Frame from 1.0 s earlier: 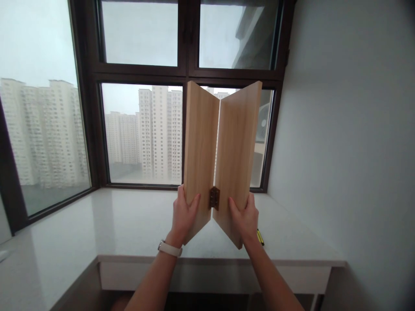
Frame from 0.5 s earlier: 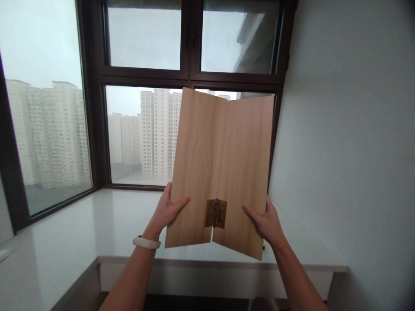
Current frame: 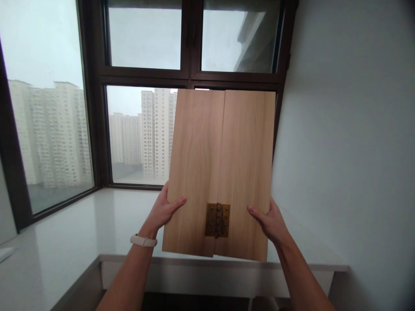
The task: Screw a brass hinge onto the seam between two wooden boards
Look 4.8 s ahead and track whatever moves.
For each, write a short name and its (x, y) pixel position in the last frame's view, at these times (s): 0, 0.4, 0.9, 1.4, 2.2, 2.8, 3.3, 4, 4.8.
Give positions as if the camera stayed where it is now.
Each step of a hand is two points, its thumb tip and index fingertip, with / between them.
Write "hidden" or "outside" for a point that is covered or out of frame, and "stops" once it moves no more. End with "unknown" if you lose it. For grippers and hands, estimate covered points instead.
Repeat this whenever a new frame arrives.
pair of wooden boards joined by a brass hinge: (220, 173) (217, 164) (216, 173) (218, 187) (218, 172) (216, 206) (215, 219) stops
left hand: (186, 197)/(179, 181) (195, 195)/(187, 188) (195, 197)/(187, 188) (188, 201)/(184, 187) (203, 202)/(197, 192) (192, 210)/(186, 197) (196, 219)/(193, 215) (198, 216)/(193, 213) (196, 219)/(189, 214)
right hand: (251, 207)/(255, 193) (236, 201)/(244, 195) (237, 203)/(243, 196) (248, 208)/(248, 197) (227, 206)/(235, 202) (244, 216)/(248, 204) (236, 222)/(239, 218) (236, 220)/(238, 218) (248, 221)/(254, 221)

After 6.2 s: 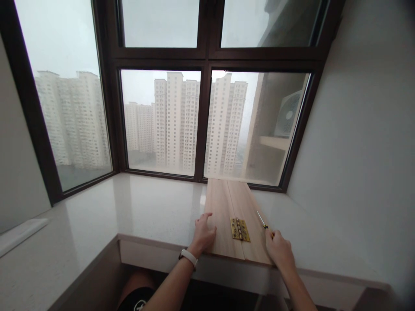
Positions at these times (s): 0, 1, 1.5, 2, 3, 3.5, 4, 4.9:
pair of wooden boards joined by a brass hinge: (235, 214) (277, 219) (286, 222) (286, 223) (286, 221) (286, 222) (286, 221) (243, 216)
yellow and black screwdriver: (265, 226) (314, 232) (324, 237) (316, 239) stops
left hand: (214, 228)/(212, 215) (259, 240)/(256, 224) (270, 246)/(264, 228) (268, 244)/(263, 230) (277, 252)/(268, 232) (276, 252)/(269, 233) (272, 249)/(269, 234) (221, 233)/(220, 221)
right hand: (268, 231)/(270, 237) (319, 237)/(321, 245) (326, 238)/(330, 247) (316, 238)/(328, 244) (315, 238)/(323, 240) (323, 235)/(325, 239) (328, 237)/(329, 241) (273, 230)/(280, 236)

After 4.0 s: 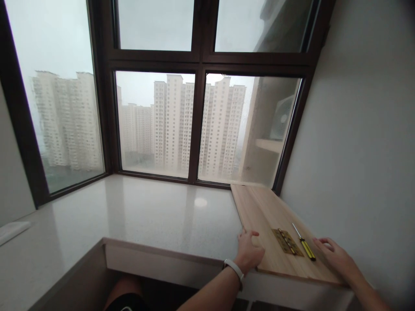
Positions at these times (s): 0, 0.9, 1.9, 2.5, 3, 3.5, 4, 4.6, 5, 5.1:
pair of wooden boards joined by a brass hinge: (276, 225) (234, 219) (216, 216) stops
yellow and black screwdriver: (304, 242) (304, 242) (232, 231) (233, 229) (237, 207) (228, 209) (220, 210) stops
left hand: (261, 254)/(259, 238) (209, 237)/(209, 225) (191, 231)/(191, 223) (204, 230)/(206, 226) (207, 227)/(208, 228) stops
right hand: (318, 241)/(319, 246) (263, 234)/(270, 241) (233, 232)/(242, 239) (234, 237)/(240, 239) (240, 207)/(238, 205) (229, 205)/(227, 204) (220, 207)/(218, 206) (218, 205)/(217, 205) (216, 203)/(218, 202) (216, 203)/(218, 202)

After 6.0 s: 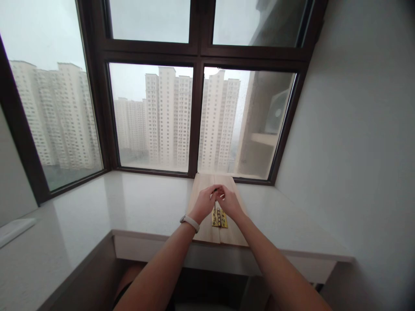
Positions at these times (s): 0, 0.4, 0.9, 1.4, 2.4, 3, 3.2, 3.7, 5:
right hand: (217, 195)/(216, 192) (215, 221)/(219, 211) (214, 225)/(218, 209) stops

